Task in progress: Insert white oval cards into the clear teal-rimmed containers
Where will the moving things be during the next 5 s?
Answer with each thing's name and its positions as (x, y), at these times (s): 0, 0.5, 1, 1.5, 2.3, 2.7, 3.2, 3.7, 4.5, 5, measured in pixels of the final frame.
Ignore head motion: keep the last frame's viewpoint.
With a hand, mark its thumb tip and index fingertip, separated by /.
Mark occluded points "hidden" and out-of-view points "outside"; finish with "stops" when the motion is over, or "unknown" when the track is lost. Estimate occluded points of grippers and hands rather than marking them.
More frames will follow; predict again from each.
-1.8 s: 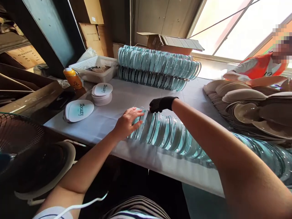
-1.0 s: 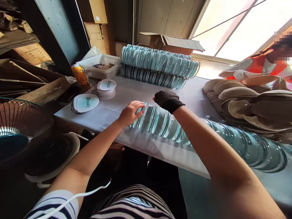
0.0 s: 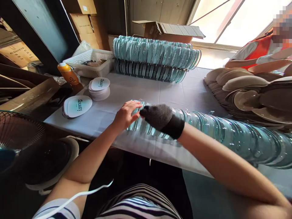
row of clear teal-rimmed containers: (194, 128) (194, 128) (194, 128) (194, 128) (194, 128) (194, 128) (194, 128) (167, 123) (176, 125) (176, 125)
left hand: (141, 112)/(142, 107) (139, 111)/(142, 107) (158, 120)/(160, 110) (158, 121)/(159, 109) (169, 128)/(173, 113) (169, 127)/(173, 113) (169, 126)/(173, 113) (148, 121)/(150, 105) unknown
right hand: (143, 115)/(141, 114) (143, 141)/(139, 140) (162, 106)/(154, 103) (158, 132)/(155, 131) (173, 109)/(166, 106) (175, 108)/(170, 108) (166, 149)/(162, 148) (256, 140)/(251, 124) (164, 109)/(162, 109) unknown

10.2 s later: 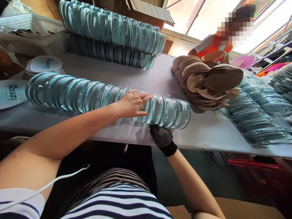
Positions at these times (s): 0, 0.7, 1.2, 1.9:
left hand: (147, 114)/(152, 97) (161, 117)/(167, 100) (161, 116)/(166, 100) (172, 119)/(180, 104)
right hand: (152, 129)/(150, 130) (167, 98)/(161, 97) (169, 124)/(166, 126) (180, 100)/(174, 97)

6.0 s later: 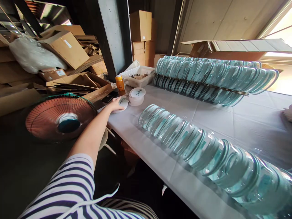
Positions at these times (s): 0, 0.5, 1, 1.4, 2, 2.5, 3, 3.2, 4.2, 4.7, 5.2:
stack of white oval cards: (120, 103) (119, 102) (133, 104) (171, 148) (185, 180) (184, 181) (195, 177) (194, 173) (188, 190) (191, 179) (192, 177)
small bunch of white oval cards: hidden hidden hidden hidden hidden hidden hidden hidden hidden (172, 177) (141, 136)
left hand: (124, 109)/(120, 97) (121, 107)/(118, 98) (130, 120)/(129, 105) (162, 157)/(148, 128) (173, 171)/(180, 156) (170, 168)/(179, 155) (183, 184)/(189, 180) (178, 172)/(181, 174) (176, 185)/(185, 177) (172, 171)/(169, 175) unknown

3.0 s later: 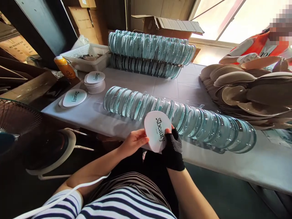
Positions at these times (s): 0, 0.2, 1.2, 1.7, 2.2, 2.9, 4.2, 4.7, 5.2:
stack of white oval cards: (157, 131) (156, 129) (154, 141) (155, 134) (158, 133) (139, 126) (141, 135) (137, 140) (150, 143)
small bunch of white oval cards: hidden hidden hidden (143, 139) (113, 122) (76, 99) stops
left hand: (149, 138)/(154, 135) (145, 133)/(149, 134) (144, 141)/(152, 134) (142, 135)/(140, 138) unknown
right hand: (168, 128)/(166, 122) (166, 131)/(165, 126) (164, 138)/(155, 135) (162, 135)/(155, 130) (163, 130)/(155, 129) (143, 126)/(140, 123) (147, 144)/(149, 142) (148, 152)/(149, 151) (159, 147)/(154, 140)

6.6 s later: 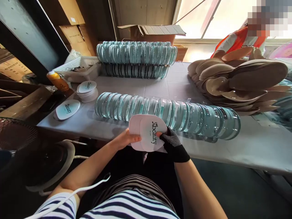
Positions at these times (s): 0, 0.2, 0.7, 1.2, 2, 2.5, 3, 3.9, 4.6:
stack of white oval cards: (148, 133) (146, 141) (148, 123) (190, 98) (233, 97) (230, 96) (239, 95) (208, 90) (208, 92)
white oval card: hidden hidden hidden hidden (232, 134) (226, 129) (231, 130) hidden hidden
left hand: (141, 139)/(146, 130) (140, 143)/(147, 132) (145, 129)/(143, 120) (192, 110)/(182, 97) (232, 100)/(228, 94) (230, 101)/(225, 94) (236, 103)/(231, 98) (210, 98)/(206, 92) (211, 99)/(208, 95)
right hand: (156, 134)/(155, 127) (158, 138)/(152, 129) (167, 133)/(172, 120) unknown

